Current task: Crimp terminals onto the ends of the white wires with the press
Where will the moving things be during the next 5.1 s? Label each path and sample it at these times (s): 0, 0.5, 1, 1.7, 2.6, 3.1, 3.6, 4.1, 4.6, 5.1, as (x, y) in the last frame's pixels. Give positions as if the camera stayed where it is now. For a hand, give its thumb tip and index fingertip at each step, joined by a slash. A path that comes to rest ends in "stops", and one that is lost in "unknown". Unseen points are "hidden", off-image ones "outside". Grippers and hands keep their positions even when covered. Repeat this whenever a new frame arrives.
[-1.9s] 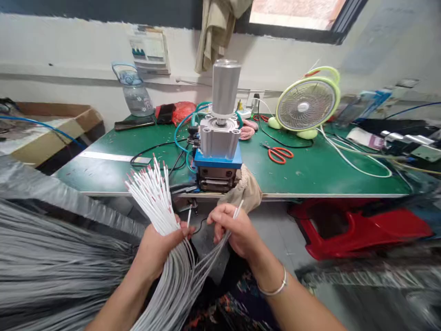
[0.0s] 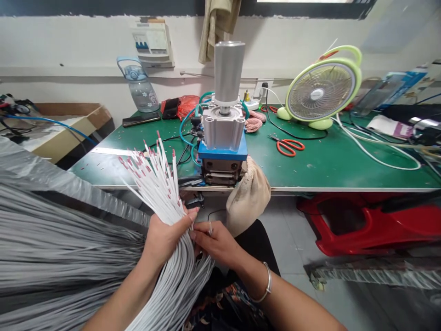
large bundle of white wires: (179, 234) (164, 214) (168, 212) (185, 234) (172, 210) (185, 225) (172, 220) (172, 220) (184, 240) (174, 242)
small bunch of white wires: (205, 267) (219, 234) (224, 235) (215, 256) (221, 228) (223, 237) (222, 230) (225, 233) (220, 242) (216, 238)
left hand: (194, 213)/(188, 211) (155, 178)/(151, 180) (159, 177)/(158, 176) (200, 218)/(193, 215) (165, 171)/(153, 170) (197, 207)/(185, 201) (170, 187)/(160, 184) (172, 193)/(166, 187) (204, 232)/(193, 233) (187, 222)/(174, 216)
right hand: (190, 235)/(197, 250) (223, 185)/(217, 196) (228, 190)/(220, 201) (207, 216)/(204, 223) (226, 177)/(220, 185) (218, 203)/(213, 208) (223, 183)/(216, 189) (224, 190)/(217, 196) (215, 204)/(208, 201) (222, 181)/(217, 187)

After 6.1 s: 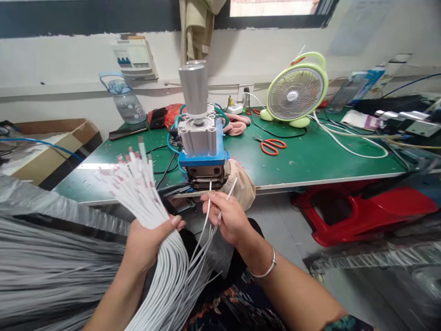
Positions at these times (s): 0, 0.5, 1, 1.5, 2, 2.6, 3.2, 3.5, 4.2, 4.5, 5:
large bundle of white wires: (169, 244) (162, 240) (175, 249) (161, 240) (175, 243) (152, 224) (175, 239) (175, 242) (171, 242) (180, 244) (158, 234)
small bunch of white wires: (207, 241) (208, 239) (204, 259) (209, 239) (212, 243) (212, 228) (213, 238) (209, 238) (214, 238) (209, 250) (211, 231)
left hand: (179, 219)/(170, 215) (170, 217)/(161, 209) (190, 230)/(184, 228) (169, 214)/(157, 211) (189, 223)/(187, 221) (155, 200)/(147, 196) (190, 221)/(180, 222) (188, 220)/(180, 217) (183, 220)/(174, 217) (192, 228)/(187, 222) (161, 207)/(153, 201)
right hand: (208, 193)/(201, 200) (210, 192)/(206, 200) (194, 214)/(190, 222) (211, 187)/(206, 194) (204, 211)/(202, 219) (212, 181)/(211, 191) (202, 205)/(202, 210) (206, 193)/(203, 202) (213, 201)/(208, 210) (197, 206)/(194, 216) (212, 186)/(207, 190)

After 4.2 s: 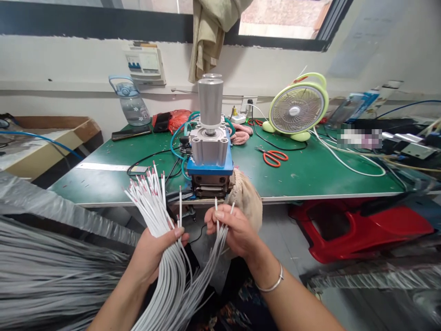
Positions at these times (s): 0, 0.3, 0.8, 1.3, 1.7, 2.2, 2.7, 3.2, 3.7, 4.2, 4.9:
large bundle of white wires: (170, 252) (178, 254) (157, 243) (175, 249) (159, 237) (153, 227) (155, 227) (176, 252) (162, 245) (177, 253) (164, 245)
small bunch of white wires: (216, 250) (210, 262) (213, 243) (206, 275) (211, 252) (213, 249) (214, 248) (213, 251) (213, 241) (212, 254) (216, 242)
left hand: (184, 229)/(174, 225) (192, 237)/(187, 230) (162, 214)/(153, 207) (186, 224)/(178, 222) (159, 199)/(151, 197) (146, 189)/(138, 189) (152, 190)/(148, 189) (192, 230)/(179, 230) (171, 219)/(165, 215) (192, 236)/(187, 229) (174, 224)/(169, 218)
right hand: (216, 210)/(210, 220) (200, 215)/(196, 225) (216, 195)/(211, 198) (190, 237)/(191, 248) (209, 200)/(202, 214) (214, 200)/(206, 208) (215, 201)/(208, 215) (204, 218)/(196, 220) (215, 191)/(210, 199) (203, 214)/(200, 220) (217, 194)/(215, 202)

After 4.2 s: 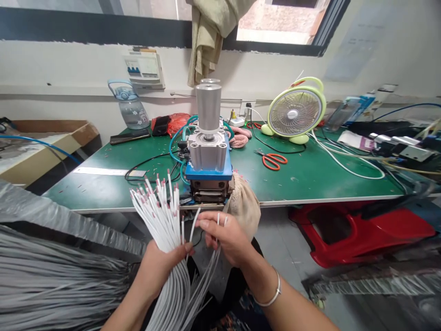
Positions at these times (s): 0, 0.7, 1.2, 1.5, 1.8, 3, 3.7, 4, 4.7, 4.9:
large bundle of white wires: (174, 262) (162, 254) (175, 262) (159, 251) (157, 247) (157, 252) (173, 272) (163, 260) (171, 267) (176, 266)
small bunch of white wires: (212, 264) (215, 251) (206, 275) (212, 254) (212, 249) (207, 251) (204, 274) (208, 258) (210, 261) (209, 264)
left hand: (191, 243)/(186, 236) (172, 231)/(167, 224) (192, 242)/(187, 235) (167, 220)/(158, 216) (161, 217)/(153, 211) (159, 223)/(156, 219) (191, 246)/(180, 245) (173, 232)/(163, 228) (191, 246)/(180, 246) (192, 246)/(185, 245)
right hand: (202, 221)/(198, 227) (216, 200)/(214, 208) (192, 229)/(190, 241) (208, 200)/(203, 210) (212, 194)/(208, 203) (213, 197)/(213, 209) (196, 229)/(193, 233) (212, 202)/(214, 215) (203, 224)/(198, 224) (201, 214)/(196, 222)

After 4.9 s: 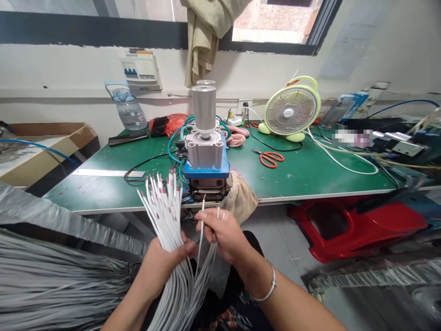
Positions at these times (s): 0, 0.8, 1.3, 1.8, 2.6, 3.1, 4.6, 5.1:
large bundle of white wires: (177, 262) (167, 258) (180, 268) (163, 258) (173, 261) (155, 247) (165, 261) (175, 261)
small bunch of white wires: (209, 259) (213, 256) (211, 264) (212, 252) (214, 256) (212, 248) (212, 252) (205, 275)
left hand: (193, 243)/(185, 242) (182, 237)/(175, 235) (193, 250)/(191, 238) (173, 233)/(170, 231) (190, 242)/(183, 242) (163, 222)/(154, 217) (177, 239)/(170, 235) (192, 243)/(187, 237)
right hand: (201, 211)/(196, 219) (209, 212)/(206, 222) (200, 216)/(192, 215) (207, 200)/(205, 214) (202, 219)/(197, 223) (213, 193)/(209, 203) (211, 202)/(206, 213) (192, 230)/(191, 246)

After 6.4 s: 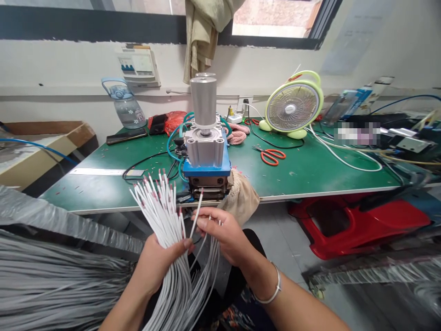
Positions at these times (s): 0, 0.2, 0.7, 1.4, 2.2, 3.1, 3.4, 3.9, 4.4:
large bundle of white wires: (176, 259) (172, 259) (157, 253) (178, 259) (172, 260) (167, 257) (176, 259) (159, 244) (169, 256)
small bunch of white wires: (213, 257) (211, 255) (212, 246) (209, 265) (215, 256) (218, 259) (210, 271) (214, 246) (216, 260)
left hand: (192, 237)/(185, 233) (183, 236)/(179, 234) (168, 228)/(155, 222) (194, 238)/(184, 239) (187, 234)/(174, 235) (179, 229)/(172, 225) (195, 238)/(184, 238) (167, 218)/(155, 213) (182, 232)/(173, 227)
right hand: (199, 221)/(195, 218) (203, 207)/(199, 219) (210, 195)/(205, 201) (198, 220)/(194, 230) (205, 220)/(201, 224) (213, 208)/(210, 221) (196, 230)/(194, 236) (213, 196)/(209, 206) (208, 220)/(201, 231)

